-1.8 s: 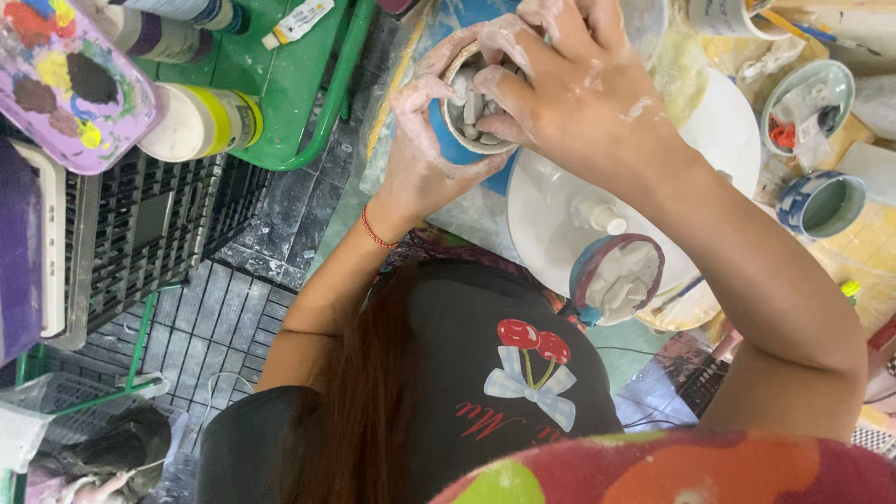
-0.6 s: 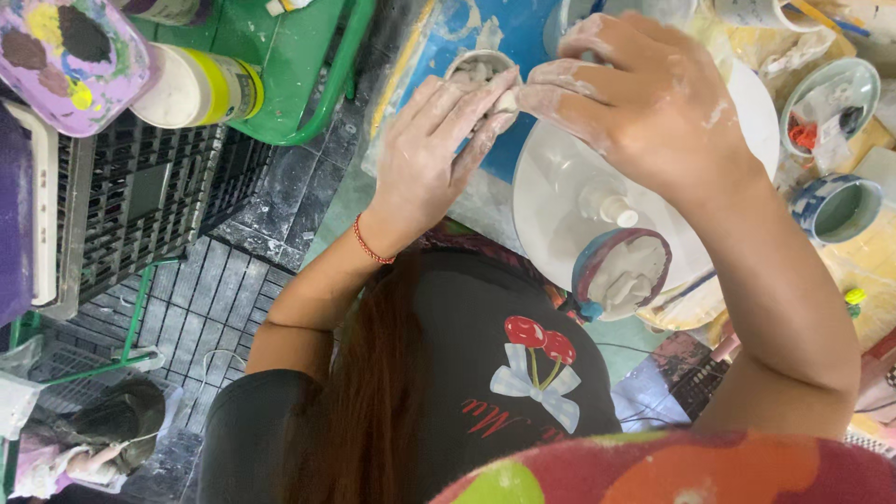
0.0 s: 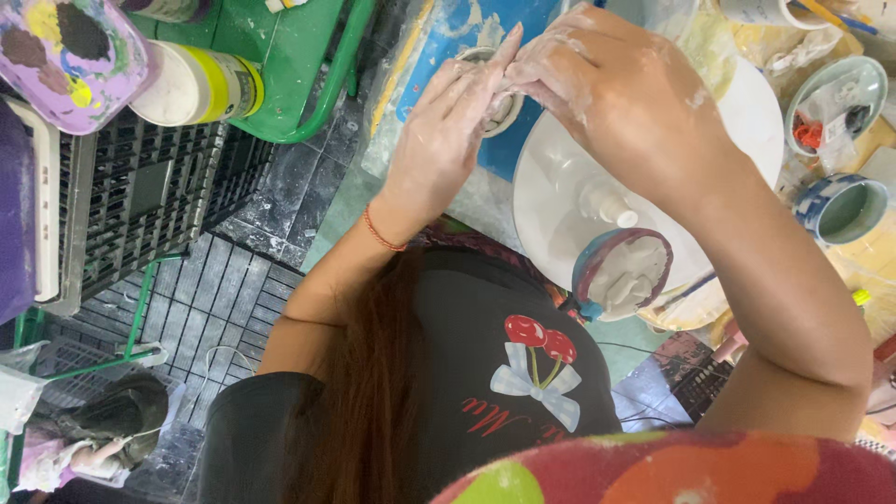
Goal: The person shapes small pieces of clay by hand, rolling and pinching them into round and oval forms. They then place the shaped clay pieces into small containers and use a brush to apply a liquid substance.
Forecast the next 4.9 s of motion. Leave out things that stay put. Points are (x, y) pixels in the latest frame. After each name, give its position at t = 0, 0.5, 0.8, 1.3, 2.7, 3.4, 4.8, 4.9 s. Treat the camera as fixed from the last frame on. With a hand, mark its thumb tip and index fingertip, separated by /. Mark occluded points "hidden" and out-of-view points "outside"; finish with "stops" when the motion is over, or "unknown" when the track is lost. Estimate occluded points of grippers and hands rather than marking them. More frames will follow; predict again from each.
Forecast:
small gray clay piece: (504, 77) (495, 64) (486, 61) (485, 66) (486, 63) (487, 68) (496, 84) (497, 85)
left hand: (490, 107)/(510, 38) (464, 109)/(494, 41) (472, 79)/(487, 28) (480, 87)/(482, 35) (477, 86)/(485, 46) (475, 89)/(485, 51) (486, 106)/(484, 70) (487, 107)/(487, 70)
right hand: (533, 102)/(531, 76) (523, 75)/(533, 68) (528, 81)/(536, 65) (516, 89)/(536, 73) (517, 107)/(537, 78) (531, 92)/(532, 86) (535, 103)/(529, 93) (537, 103)/(539, 99)

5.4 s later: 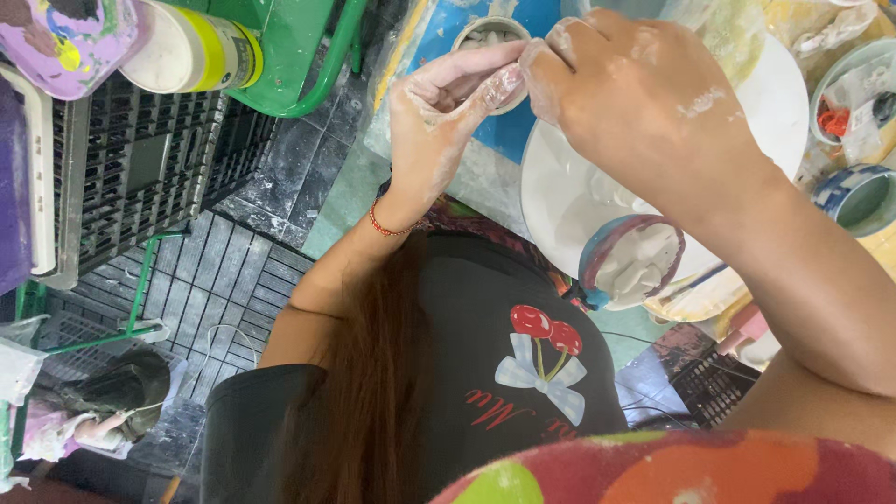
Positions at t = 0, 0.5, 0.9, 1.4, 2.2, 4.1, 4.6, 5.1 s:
cup filled with gray clay pieces: (491, 62) (491, 62) (491, 62) (491, 62) (491, 62) (513, 60) (489, 44) (513, 50)
clear plastic water cup: (630, 8) (630, 8) (630, 8) hidden hidden (632, 13) (620, 19) (605, 28)
left hand: (508, 84)/(512, 48) (500, 79)/(504, 44) (503, 87)/(505, 49) (489, 99)/(490, 56) (495, 87)/(493, 41) (523, 107)/(462, 1) (509, 84)/outside (541, 95)/outside
right hand: (553, 84)/(571, 80) (534, 78)/(556, 75) (541, 83)/(552, 76) (534, 79)/(545, 53) (531, 89)/(556, 86) outside/(716, 5) unknown

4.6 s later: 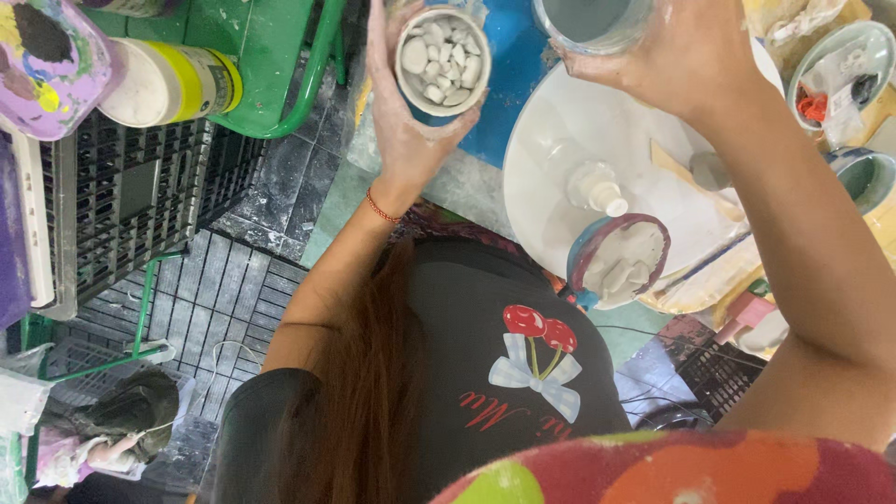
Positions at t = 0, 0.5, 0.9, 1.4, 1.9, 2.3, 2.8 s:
cup filled with gray clay pieces: (442, 63) (472, 65) (478, 68) (485, 66) (484, 62) stops
clear plastic water cup: (584, 27) (565, 38) (540, 50) (555, 51) (567, 54) (560, 48) (571, 52)
left hand: (484, 94)/(377, 11) (514, 103)/(400, 4) (516, 107)/(430, 10) (519, 109)/(440, 12) (522, 103)/(442, 9) (521, 89)/(440, 4) (519, 96)/(439, 4)

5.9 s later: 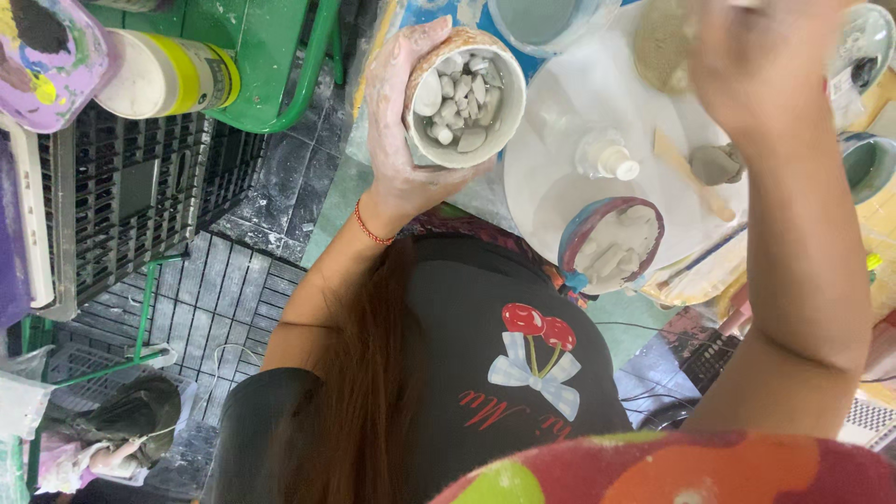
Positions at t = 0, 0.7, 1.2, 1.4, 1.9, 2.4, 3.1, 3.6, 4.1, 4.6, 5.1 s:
cup filled with gray clay pieces: (466, 101) (512, 168) (523, 176) (523, 179) (520, 173) (521, 165) (521, 166) (498, 143) (462, 135) (479, 239) (517, 247)
blue paintbrush: hidden (697, 292) (659, 283) (659, 282) (664, 280) (666, 297) (641, 301) (757, 162) (694, 123) (635, 87) (635, 87)
left hand: (504, 129)/(406, 41) (542, 207)/(493, 112) (545, 227)/(518, 126) (542, 230)/(519, 128) (533, 233)/(527, 112) (529, 234)/(521, 103) (528, 230)/(528, 103) (532, 188)/(483, 88) (514, 170)/(422, 90) (499, 288)/(472, 185) (513, 294)/(544, 201)

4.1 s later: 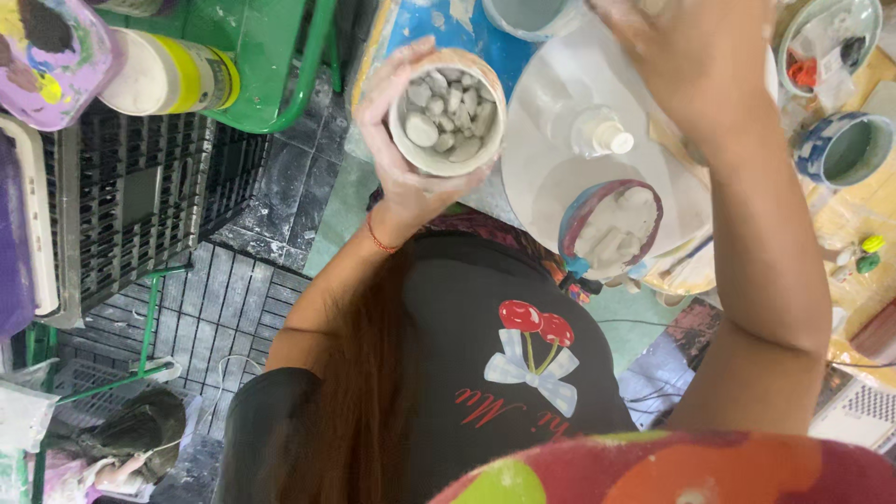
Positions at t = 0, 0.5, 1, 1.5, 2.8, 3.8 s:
cup filled with gray clay pieces: (447, 115) (468, 217) (510, 227) (525, 230) (829, 253) (639, 227)
blue paintbrush: (666, 70) (605, 39) stops
left hand: (502, 151)/(403, 69) (492, 268)/(456, 160) (510, 277)/(532, 177) (524, 273)/(552, 184) (788, 289)/outside (616, 271)/(681, 188)
right hand: (668, 14)/(704, 4) (708, 199)/(739, 194) (593, 280)/(686, 209) (552, 253)/(688, 221) unknown

